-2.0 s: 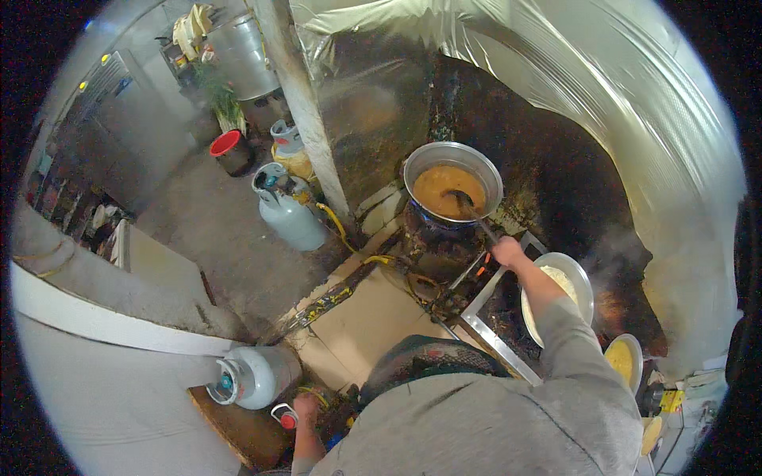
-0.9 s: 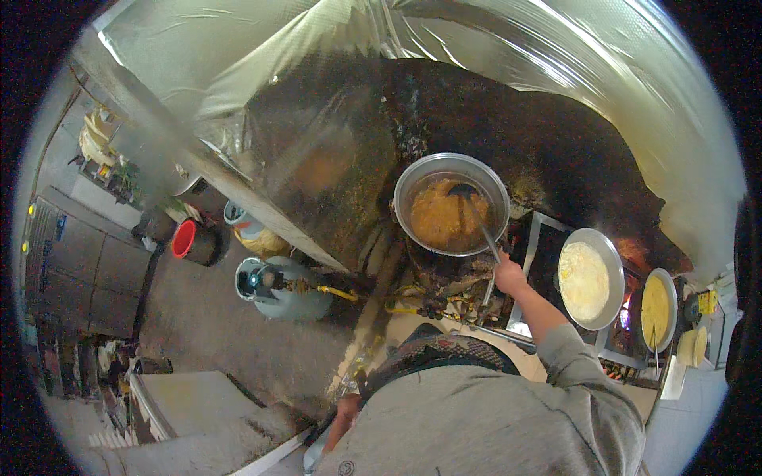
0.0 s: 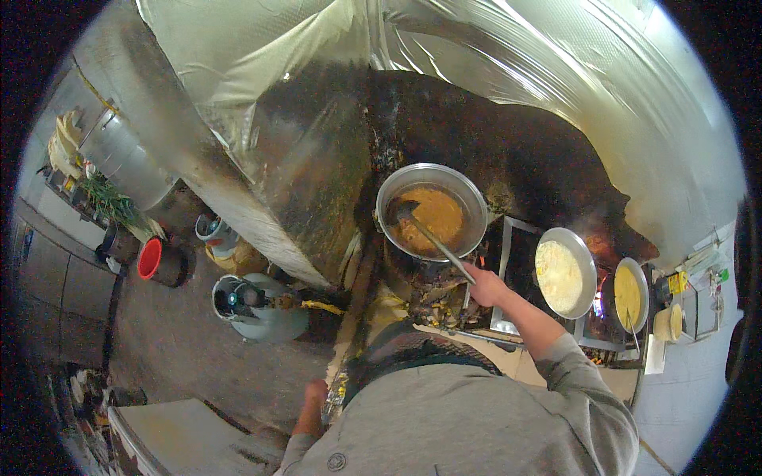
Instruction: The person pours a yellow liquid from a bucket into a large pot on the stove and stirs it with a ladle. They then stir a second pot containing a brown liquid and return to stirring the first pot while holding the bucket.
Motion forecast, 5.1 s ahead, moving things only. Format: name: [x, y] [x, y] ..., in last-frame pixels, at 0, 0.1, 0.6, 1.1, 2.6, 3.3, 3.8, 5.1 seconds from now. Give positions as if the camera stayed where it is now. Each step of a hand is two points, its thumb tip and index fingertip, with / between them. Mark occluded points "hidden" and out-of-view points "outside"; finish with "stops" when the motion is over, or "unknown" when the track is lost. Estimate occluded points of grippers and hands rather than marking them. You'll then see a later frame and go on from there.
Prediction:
long metal ladle with dark bowl: [432, 238] [427, 231] [467, 233] [475, 260] [470, 257] [445, 252] [452, 267] [452, 267]
left hand: [324, 390]/[322, 388] [330, 392]/[327, 390] [356, 410]/[357, 409] [339, 384]/[335, 384] [345, 385]/[342, 385] [334, 380]/[331, 378] [350, 400]/[348, 397] [546, 348]/[542, 349]
right hand: [473, 288]/[465, 262] [473, 275]/[459, 252] [484, 275]/[486, 258] [517, 309]/[510, 288] [485, 305]/[484, 288] [457, 303]/[463, 283] [478, 344]/[486, 321] [629, 371]/[633, 370]

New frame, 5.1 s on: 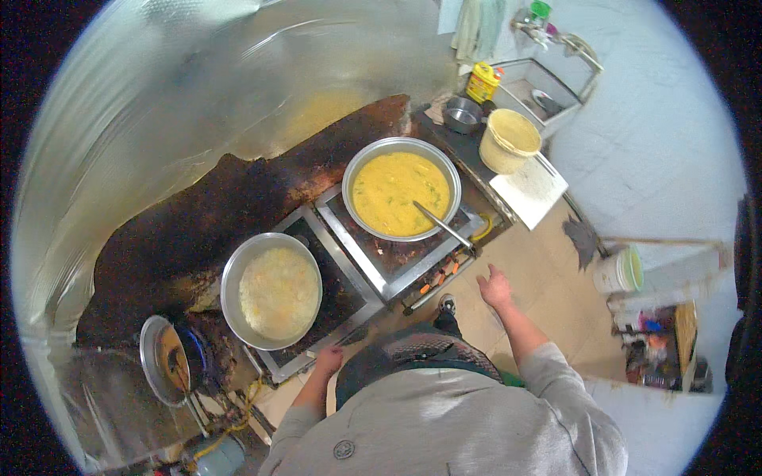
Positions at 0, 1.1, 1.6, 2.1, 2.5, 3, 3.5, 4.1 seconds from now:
long shiny steel ladle: [442, 224] [463, 197] [426, 205] [428, 172] [459, 196] [417, 203] [436, 185] [459, 211]
left hand: [340, 353]/[341, 354] [426, 405]/[429, 409] [484, 384]/[481, 385] [486, 384]/[485, 391] [465, 403]/[465, 401] [478, 389]/[473, 392] [477, 387]/[471, 389] [451, 377]/[446, 375]
right hand: [480, 278]/[492, 263] [502, 203]/[494, 195] [449, 208]/[443, 207] [449, 180]/[445, 180] [490, 203]/[484, 203] [441, 207]/[432, 205] [461, 194]/[454, 191] [483, 216]/[473, 214]

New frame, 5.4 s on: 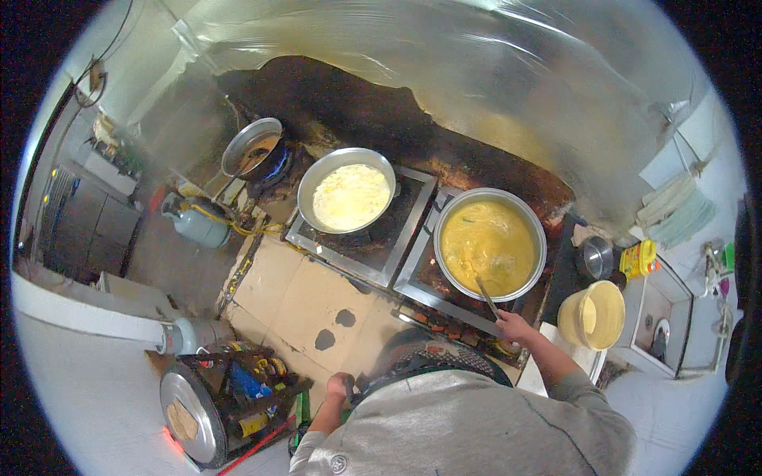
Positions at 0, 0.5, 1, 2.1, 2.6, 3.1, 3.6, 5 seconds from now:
long shiny steel ladle: [488, 300] [498, 239] [521, 285] [513, 270] [486, 302] [523, 305] [541, 270] [506, 311]
left hand: [353, 381]/[350, 378] [358, 411]/[357, 411] [356, 393]/[355, 391] [362, 407]/[360, 404] [368, 378]/[367, 373] [371, 389]/[369, 384] [372, 391]/[371, 386] [365, 373]/[364, 369]
right hand: [501, 322]/[497, 313] [508, 264]/[508, 262] [528, 318]/[527, 310] [519, 299]/[522, 287] [500, 320]/[495, 315] [541, 334]/[535, 327] [556, 307]/[552, 296] [594, 333]/[587, 331]

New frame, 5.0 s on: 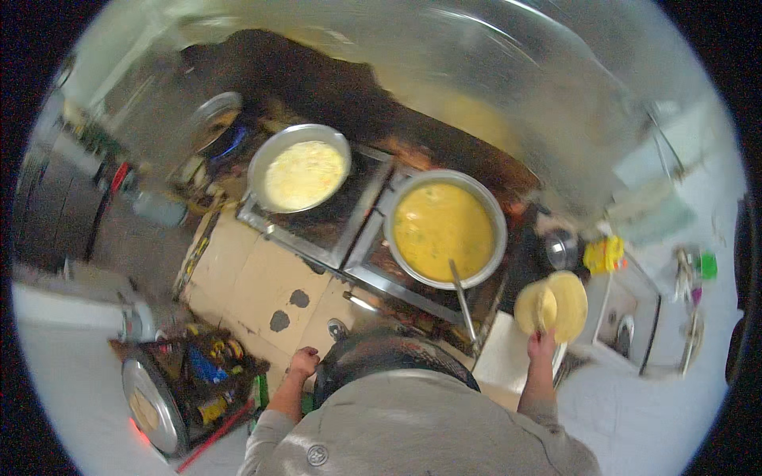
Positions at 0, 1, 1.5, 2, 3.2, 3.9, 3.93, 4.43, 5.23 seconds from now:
yellow plastic bucket: [551, 308] [207, 190] [128, 259] [112, 227] [90, 207] [82, 208] stops
left hand: [316, 358]/[315, 353] [226, 338]/[229, 338] [187, 338]/[190, 340] [131, 303]/[133, 304] [75, 243]/[75, 243] [83, 267]/[84, 269] [82, 265]/[83, 267] [68, 240]/[68, 241] [66, 218]/[66, 217]
right hand: [554, 325]/[546, 323] [227, 193]/[231, 197] [139, 244]/[144, 246] [120, 218]/[124, 217] [94, 200]/[96, 202] [86, 203]/[87, 206] [85, 204]/[86, 206] [85, 201]/[86, 203] [78, 207]/[79, 209]

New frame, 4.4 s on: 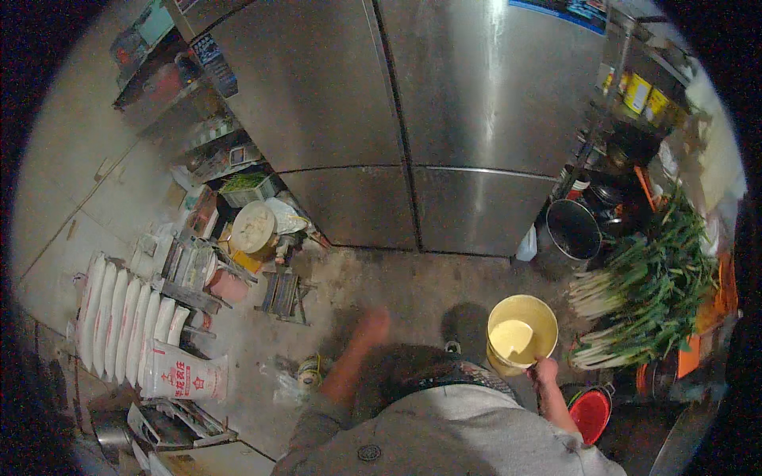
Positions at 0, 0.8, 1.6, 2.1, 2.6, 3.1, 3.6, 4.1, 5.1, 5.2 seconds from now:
yellow plastic bucket: [522, 334] [514, 323] [500, 306] [454, 242] [425, 214] [418, 213] hidden hidden hidden hidden
stainless steel refrigerator door: [352, 207] [362, 202] [333, 234] [354, 242] [368, 242] [360, 248] [360, 233] [385, 226] hidden hidden
left hand: [386, 322]/[384, 317] [424, 181]/[423, 177] [372, 268]/[360, 250] [387, 274]/[359, 253] [377, 286]/[346, 267] [374, 288]/[342, 276] [408, 258]/[377, 255] [444, 263]/[414, 248] [454, 343]/[457, 337] [505, 384]/[506, 378]
right hand: [537, 353]/[532, 360] [519, 349]/[515, 353] [517, 324]/[517, 327] [476, 253]/[476, 259] [447, 222]/[448, 228] [444, 221]/[445, 220] [402, 178]/[404, 182] [500, 287]/[495, 277] outside outside

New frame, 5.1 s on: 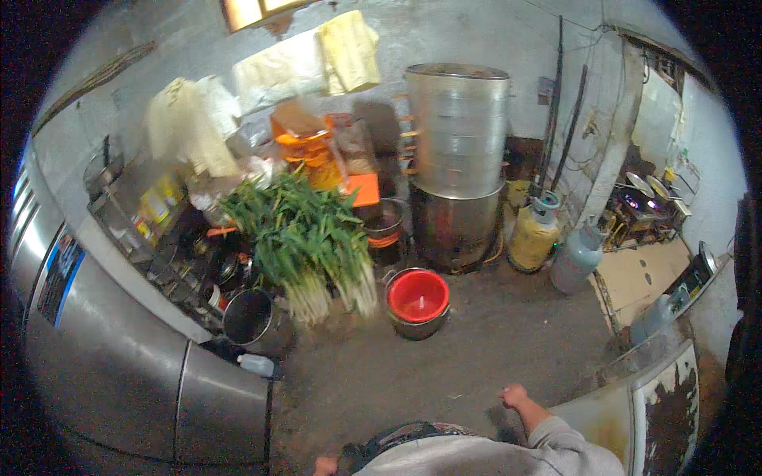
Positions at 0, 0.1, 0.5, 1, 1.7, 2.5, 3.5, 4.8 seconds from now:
left hand: [338, 467]/[334, 462] [371, 424]/[367, 421] [408, 364]/[406, 360] [519, 274]/[514, 272] [594, 257]/[591, 259] [618, 266]/[615, 267] [643, 233]/[642, 234] [664, 213]/[662, 214]
right hand: [503, 402]/[502, 395] [524, 399]/[525, 393] [541, 425]/[540, 431] [545, 398]/[543, 404] [640, 285]/[640, 290] [663, 254]/[662, 256] [677, 267]/[677, 271] [687, 208]/[687, 209]

